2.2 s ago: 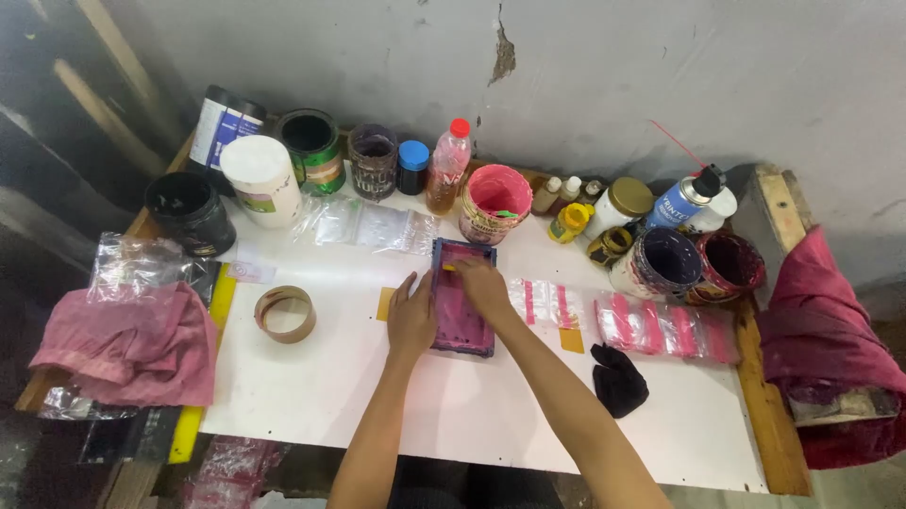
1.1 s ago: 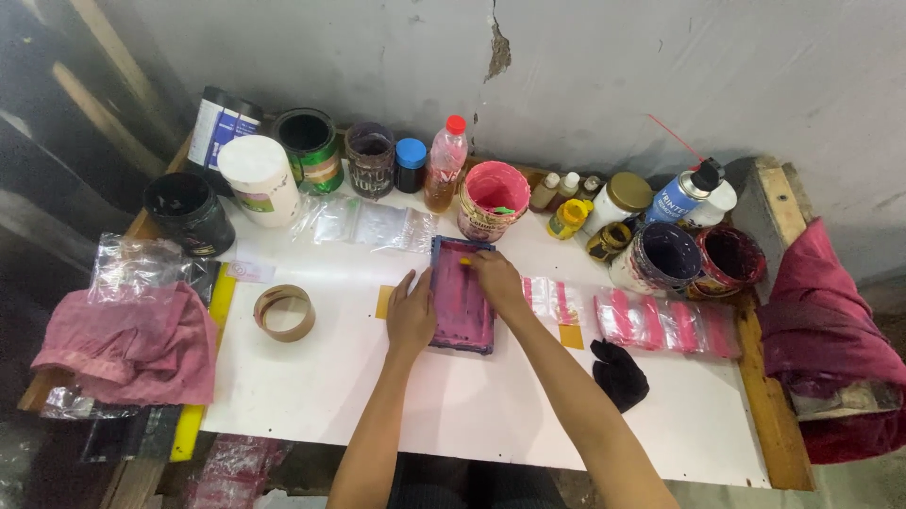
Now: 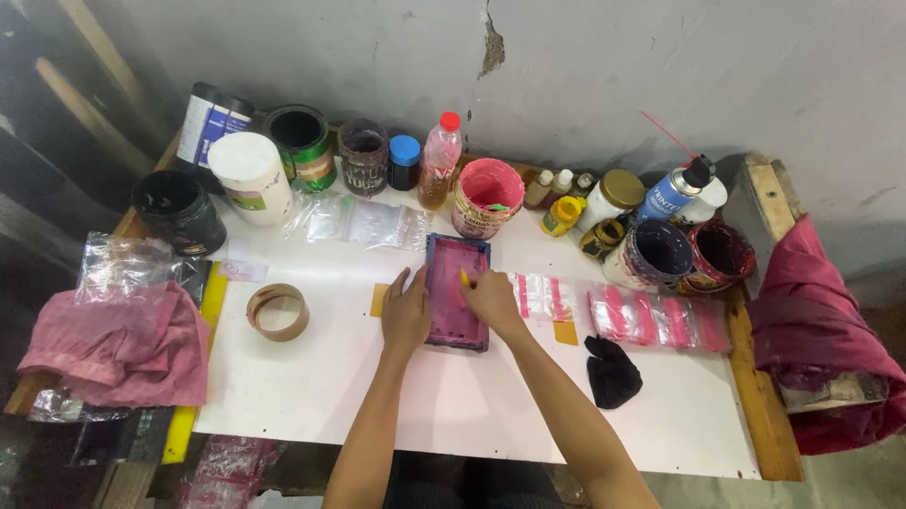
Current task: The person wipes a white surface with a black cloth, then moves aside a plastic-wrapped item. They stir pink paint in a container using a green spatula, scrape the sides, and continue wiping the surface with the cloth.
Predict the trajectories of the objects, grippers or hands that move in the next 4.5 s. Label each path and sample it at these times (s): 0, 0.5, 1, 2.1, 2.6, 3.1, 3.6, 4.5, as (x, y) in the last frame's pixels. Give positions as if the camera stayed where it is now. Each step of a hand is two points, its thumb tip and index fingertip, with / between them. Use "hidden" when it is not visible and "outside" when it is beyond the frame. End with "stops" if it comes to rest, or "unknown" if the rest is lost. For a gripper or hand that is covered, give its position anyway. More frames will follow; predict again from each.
small yellow squeegee: (466, 279) (453, 267) (454, 263) (449, 256) (441, 301) (456, 277) (458, 270) (451, 307)
right hand: (459, 282)/(466, 292) (446, 267)/(460, 275) (445, 262)/(461, 269) (452, 259)/(446, 251) (448, 303)/(440, 299) (463, 276)/(453, 276) (462, 272)/(457, 268) (454, 316)/(454, 316)

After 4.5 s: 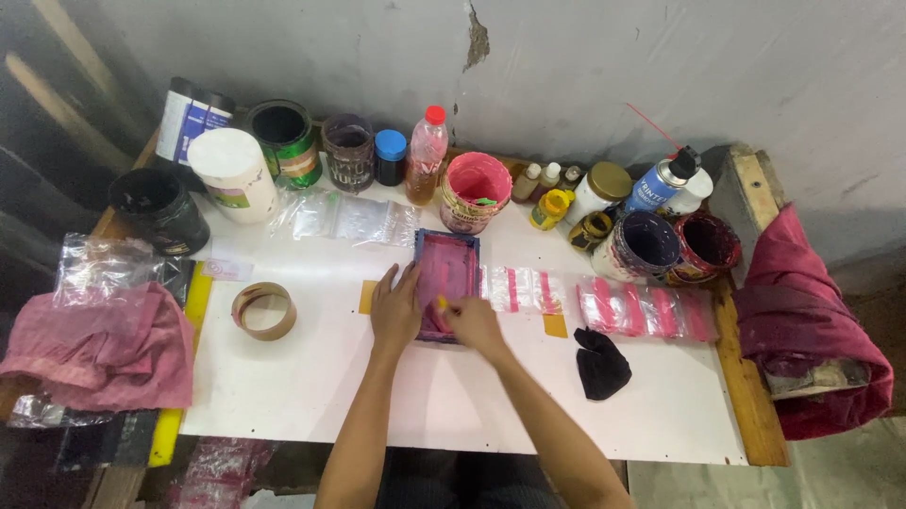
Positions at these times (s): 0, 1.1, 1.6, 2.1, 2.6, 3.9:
small yellow squeegee: (442, 304) (439, 272) (437, 266) (436, 252) (438, 260) (448, 266)
right hand: (445, 312)/(444, 313) (442, 275)/(447, 278) (435, 268)/(447, 274) (437, 256)/(440, 261) (442, 263)/(440, 258) (453, 267)/(448, 264)

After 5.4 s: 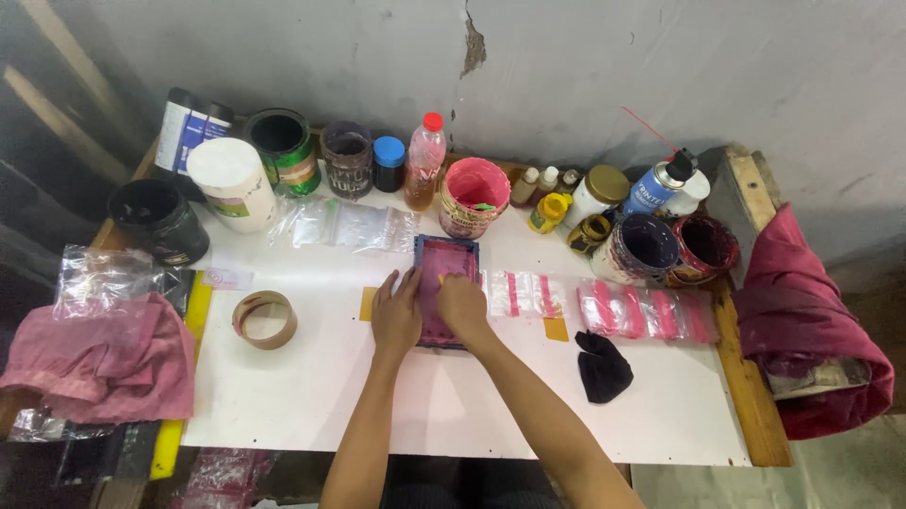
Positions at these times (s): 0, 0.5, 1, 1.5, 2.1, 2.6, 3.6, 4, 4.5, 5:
small yellow squeegee: (440, 280) (442, 267) (435, 283) (434, 332) stops
left hand: (412, 297)/(421, 269) (412, 295)/(421, 268) (412, 294)/(421, 268) (413, 296)/(420, 271) (412, 304)/(400, 291) (427, 316)/(408, 304) (417, 316)/(410, 305) stops
right hand: (443, 284)/(450, 290) (437, 268)/(447, 274) (443, 285)/(435, 280) (447, 332)/(442, 337) (527, 325)/(541, 308) (533, 328)/(564, 308) stops

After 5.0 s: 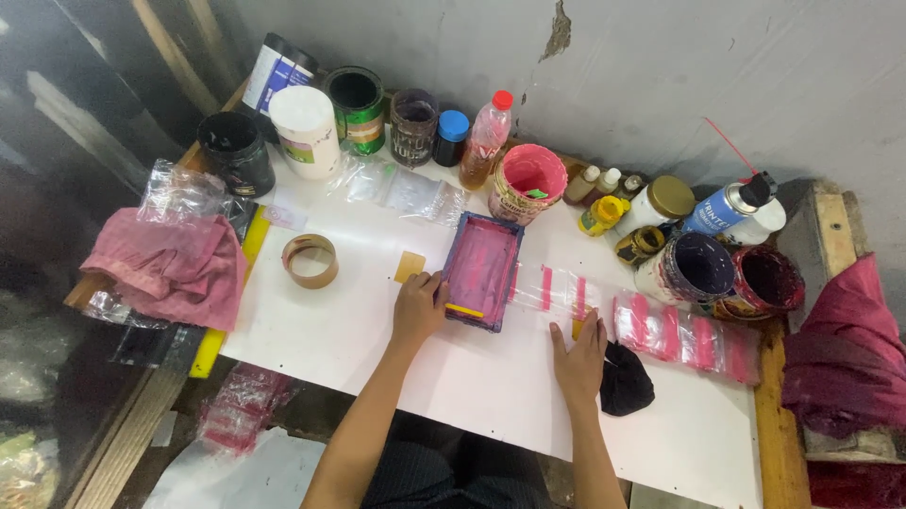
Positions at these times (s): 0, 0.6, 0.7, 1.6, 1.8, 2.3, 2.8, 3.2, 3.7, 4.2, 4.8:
pink-inked screen printing frame: (480, 273) (480, 271) (480, 271) (481, 268) (479, 266) (462, 260) (384, 274) (318, 265) (304, 251) stops
left hand: (447, 283)/(441, 275) (446, 282)/(442, 274) (445, 283)/(441, 274) (445, 281)/(441, 273) (444, 281)/(439, 271) (427, 280)/(421, 268) (345, 304)/(341, 294) (285, 304)/(275, 294) (272, 286)/(263, 277) (256, 288)/(248, 277) (434, 312)/(438, 298)
right hand: (554, 325)/(595, 311) (553, 326)/(594, 311) (553, 326)/(594, 311) (553, 327)/(594, 311) (553, 326)/(594, 312) (554, 326)/(594, 311) (559, 325)/(585, 307) (358, 349)/(377, 299) (377, 286)/(363, 273) (440, 287)/(407, 280) (584, 367)/(614, 355)

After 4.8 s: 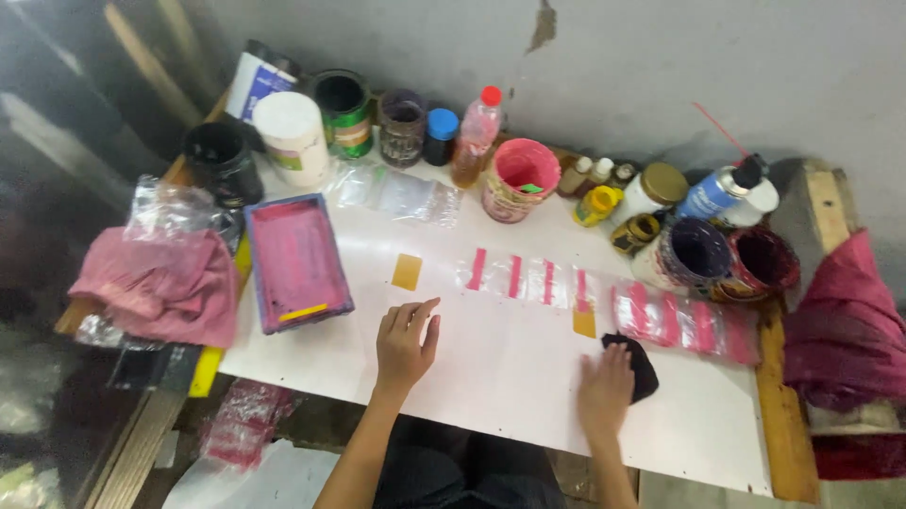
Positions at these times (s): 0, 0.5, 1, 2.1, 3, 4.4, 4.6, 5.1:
black cloth: (633, 368) (500, 341) (481, 339) (489, 348) stops
clear plastic strip with pink stripes: (531, 280) (531, 280) (532, 278) (529, 275) (528, 274) (561, 278) (616, 294) (691, 320)
left hand: (434, 315)/(437, 301) (444, 272)/(438, 265) (463, 252)/(459, 255) (464, 244)/(464, 239) (463, 251)/(469, 245) (479, 254)/(490, 250) (533, 270)/(547, 266) (627, 300)/(635, 296)
right hand: (586, 359)/(615, 345) (439, 370)/(467, 339) (462, 354)/(467, 322) (585, 308)/(589, 301) (589, 309)/(592, 300) (641, 324)/(637, 301) (700, 333)/(694, 313) (765, 351)/(771, 335)

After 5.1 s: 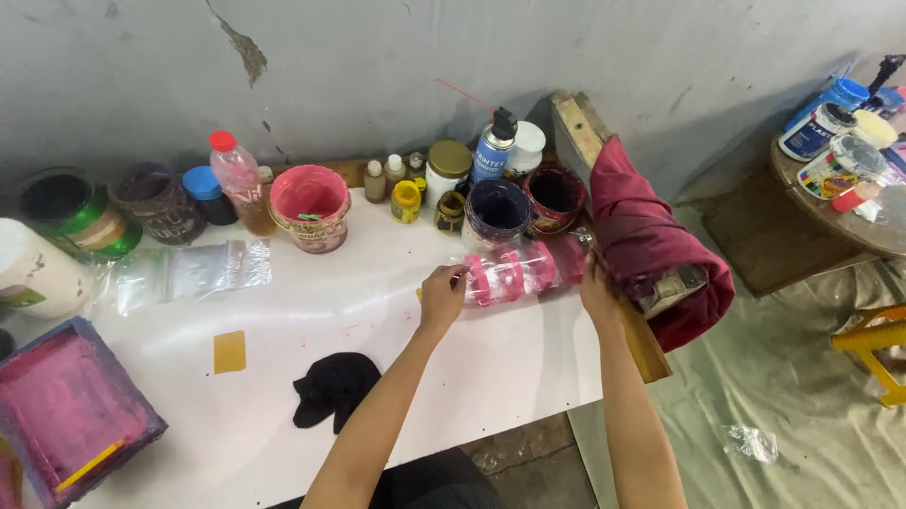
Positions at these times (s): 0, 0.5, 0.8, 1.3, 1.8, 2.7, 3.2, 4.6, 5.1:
black cloth: (335, 389) (335, 389) (335, 389) (335, 389) (335, 389) (339, 380) (326, 376) (354, 356) (318, 361)
left hand: (463, 277)/(468, 270) (463, 288)/(464, 275) (467, 293)/(467, 280) (452, 296)/(449, 280) (303, 325)/(312, 346) (326, 366)/(317, 367) (302, 362)/(300, 357) (303, 363)/(300, 361) (267, 353)/(254, 338)
right hand: (588, 267)/(587, 251) (578, 267)/(581, 260) (577, 255)/(576, 255) (579, 271)/(582, 271) (382, 398)/(376, 373) (360, 347)/(361, 355) (339, 366)/(343, 367) (405, 312)/(405, 308) (351, 316)/(355, 305)

